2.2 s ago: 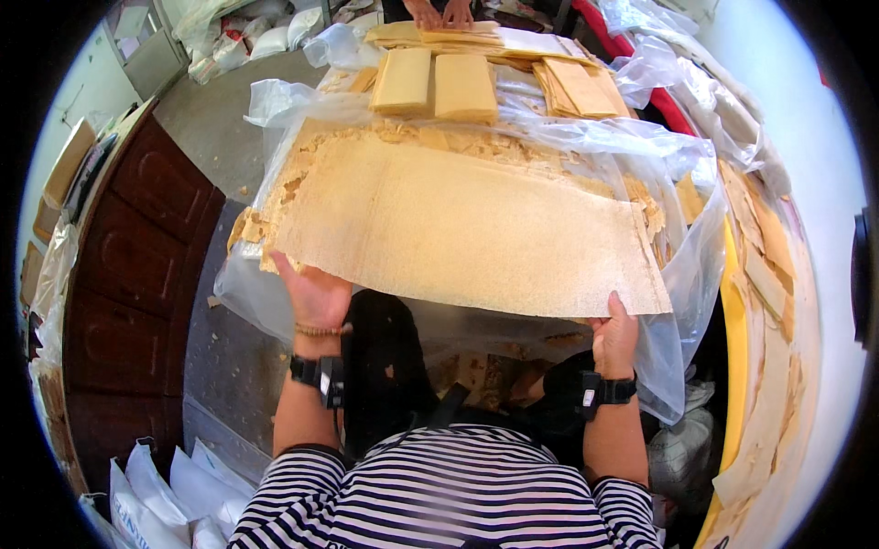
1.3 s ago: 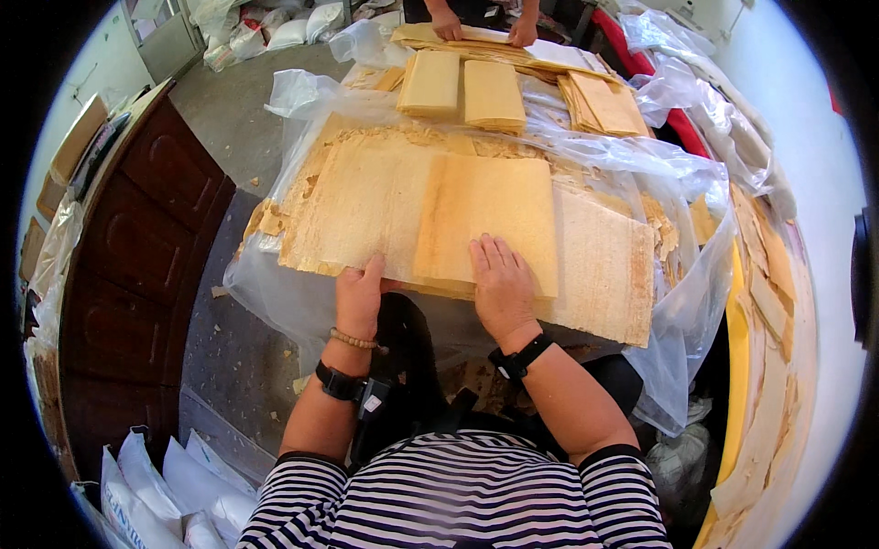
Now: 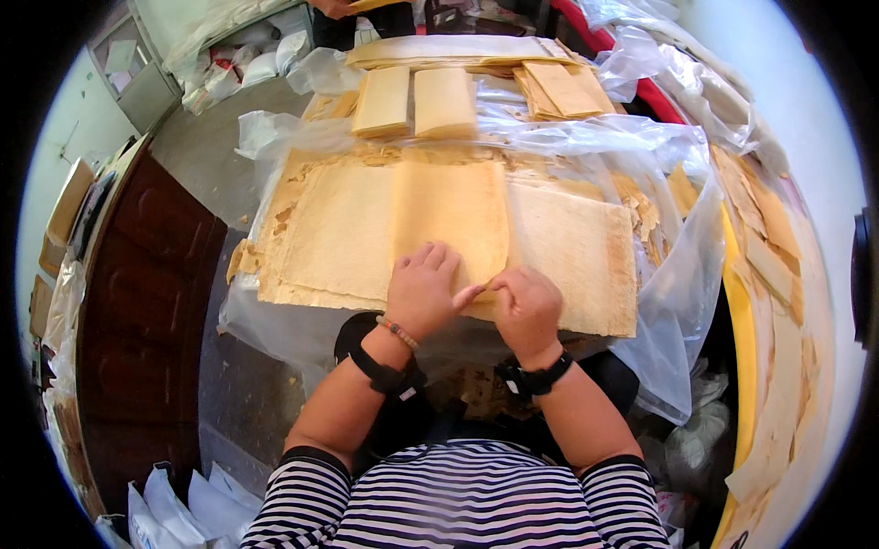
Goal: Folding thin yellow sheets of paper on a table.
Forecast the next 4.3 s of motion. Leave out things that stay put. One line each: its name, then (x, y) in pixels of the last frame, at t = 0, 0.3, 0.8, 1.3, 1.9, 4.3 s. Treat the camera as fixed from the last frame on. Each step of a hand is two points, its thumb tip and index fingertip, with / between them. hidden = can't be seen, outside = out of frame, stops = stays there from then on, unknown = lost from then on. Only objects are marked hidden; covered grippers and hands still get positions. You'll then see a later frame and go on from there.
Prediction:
thin yellow paper sheet: (450, 226) (456, 229) (458, 229) (477, 272) (483, 267) (432, 90)
thin yellow paper sheet: (563, 254) (563, 254) (563, 254) (563, 254) (563, 254) (515, 243)
left hand: (469, 279)/(454, 251) (434, 239)/(435, 226) (396, 200)/(395, 209) (405, 320)/(403, 280) (416, 270)/(398, 269) (537, 297)/(542, 279)
right hand: (490, 284)/(490, 284) (467, 286)/(466, 259) (467, 305)/(467, 266) (544, 314)/(530, 296) (538, 254)/(542, 260) (609, 326)/(589, 313)

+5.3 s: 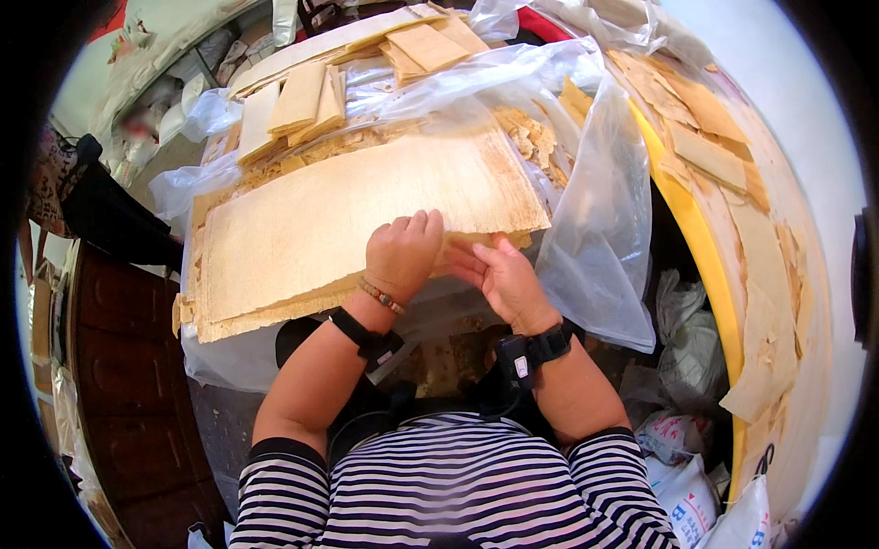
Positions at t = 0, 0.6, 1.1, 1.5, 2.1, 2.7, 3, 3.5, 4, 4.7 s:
thin yellow paper sheet: (371, 213) (324, 229) (314, 216) (326, 191) (328, 209) (334, 239) (355, 226) (335, 215) (344, 218) (345, 225)
left hand: (429, 224)/(427, 222) (417, 239)/(425, 214) (374, 264)/(361, 239) (352, 223)/(343, 209) (241, 259)/(250, 248) (296, 269)/(284, 241) (362, 270)/(360, 245) (373, 279)/(365, 247) (335, 233)/(335, 231) (315, 247)/(313, 218)
right hand: (474, 239)/(465, 221) (426, 272)/(428, 235) (447, 172)/(435, 181) (466, 137)/(453, 150) (492, 154)/(483, 161) (501, 233)/(495, 227) (496, 234)/(488, 226) (392, 262)/(383, 220) (378, 276)/(366, 239) (384, 223)/(382, 192)

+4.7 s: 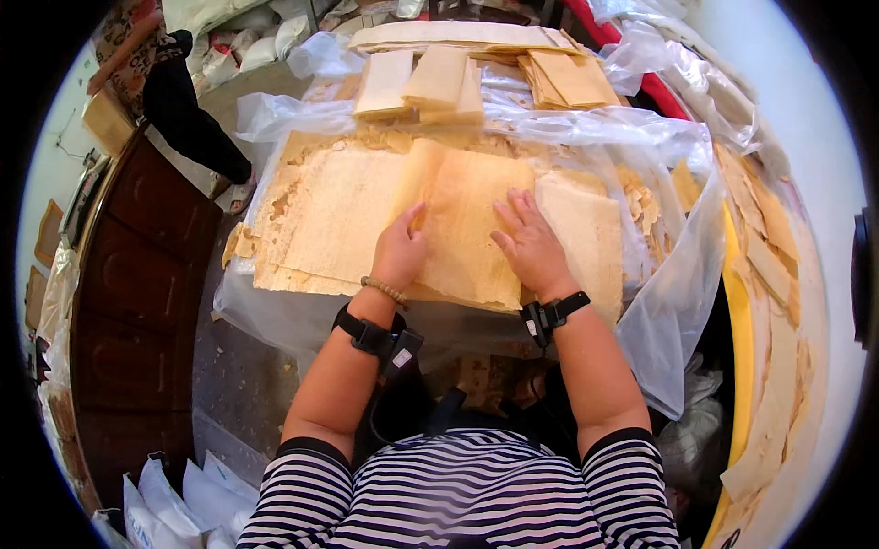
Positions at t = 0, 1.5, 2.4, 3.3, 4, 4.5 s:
thin yellow paper sheet: (464, 220) (473, 259) (504, 261) (497, 266) (510, 255) (468, 57)
left hand: (415, 228)/(420, 199) (462, 342)/(467, 332) (435, 255)/(412, 249) (498, 307)/(504, 250) (449, 262)/(461, 249) (430, 83)/(429, 89)
right hand: (495, 230)/(500, 200) (516, 312)/(498, 295) (564, 257)/(561, 266) (541, 263)/(565, 234) (560, 281)/(555, 253) (591, 231)/(598, 211)

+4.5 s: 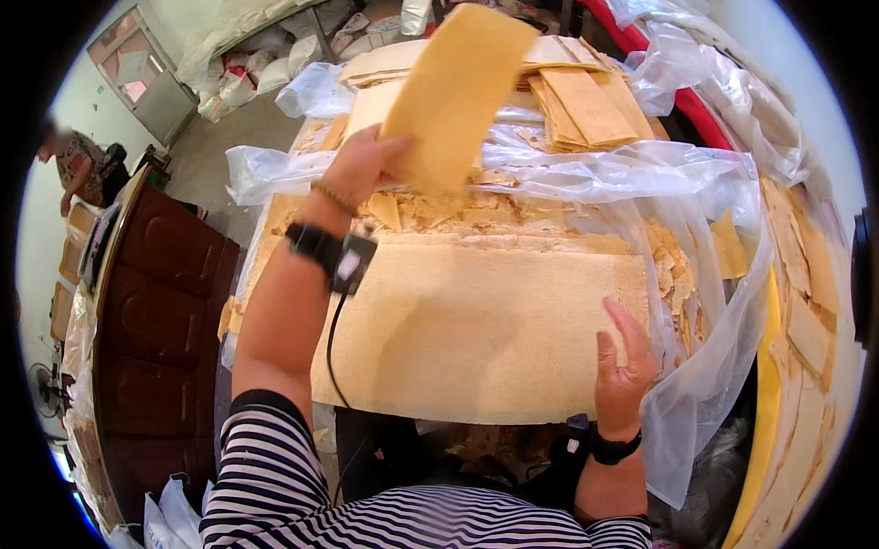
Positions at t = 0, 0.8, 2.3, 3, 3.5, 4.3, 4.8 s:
thin yellow paper sheet: (453, 99) (433, 123) stops
thin yellow paper sheet: (474, 327) (469, 329) (411, 325) (420, 295) (439, 294) stops
left hand: (411, 136)/(414, 141) (477, 390)/(492, 363) (319, 337)/(329, 323) (380, 355)/(374, 326) (430, 345)/(431, 320) (469, 364)/(444, 323) (438, 332)/(447, 319)
right hand: (602, 329)/(614, 303) (630, 409)/(602, 399) (517, 357)/(517, 321) (442, 354)/(429, 325) (424, 360)/(426, 328) (427, 378)/(429, 362) (421, 393)/(422, 380)

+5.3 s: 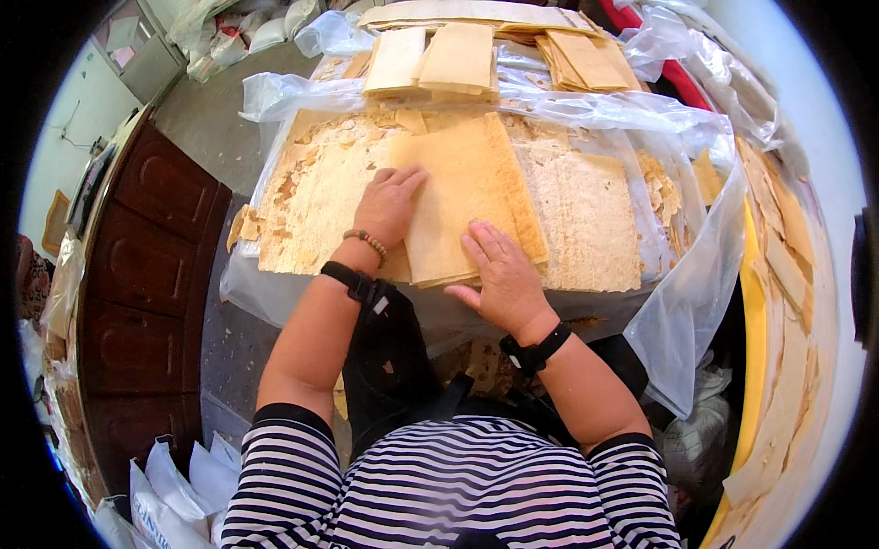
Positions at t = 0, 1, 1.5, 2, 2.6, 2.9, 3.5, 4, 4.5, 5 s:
thin yellow paper sheet: (464, 199) (504, 243) (508, 234) (506, 235) (523, 219) (455, 11) (444, 52) stops
thin yellow paper sheet: (336, 199) (336, 199) (336, 199) (336, 199) (336, 199) (336, 199) (336, 199) (483, 197) (448, 218) (455, 170)
left hand: (410, 192)/(423, 172) (435, 302)/(465, 268) (430, 228)/(422, 233) (505, 277)/(504, 219) (447, 209)/(473, 190) (420, 49)/(426, 33) (537, 265)/(540, 231) (515, 245)/(516, 230) (519, 328)/(536, 309) (462, 209)/(450, 198)
right hand: (456, 279)/(469, 231) (557, 281)/(547, 268) (564, 237)/(564, 235) (558, 237)/(577, 224) (555, 247)/(577, 199) (588, 219)/(601, 194) (672, 240)/(652, 224) (611, 294)/(588, 289) (581, 239)/(560, 236) (633, 160)/(611, 152)

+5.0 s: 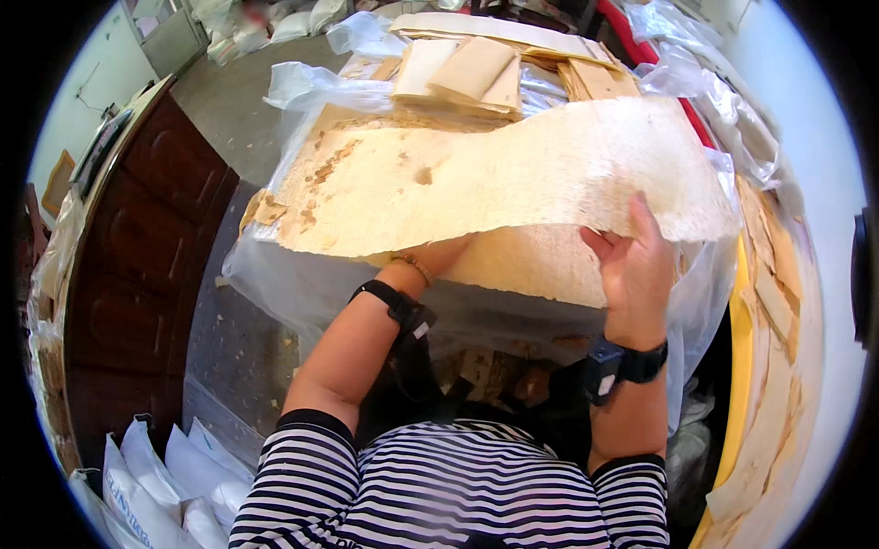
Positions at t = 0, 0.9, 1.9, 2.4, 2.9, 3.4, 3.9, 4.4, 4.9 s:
thin yellow paper sheet: (494, 178) (467, 217) (506, 203) (509, 210) (511, 213) (503, 219) (527, 253) (526, 238) (526, 241)
left hand: (477, 220)/(465, 208) (297, 221)/(320, 207) (510, 245)/(516, 216) (525, 265)/(522, 231) (461, 210)/(460, 190) (466, 244)/(470, 249) (423, 274)/(461, 253) (464, 221)/(444, 199) (524, 284)/(528, 229)
right hand: (646, 188)/(626, 180) (608, 269)/(600, 262) (497, 271)/(507, 241) (502, 286)/(502, 285) (508, 282)/(514, 256) (504, 282)/(502, 254) (571, 298)/(562, 284) (575, 250)/(574, 253) (568, 242)/(581, 234)

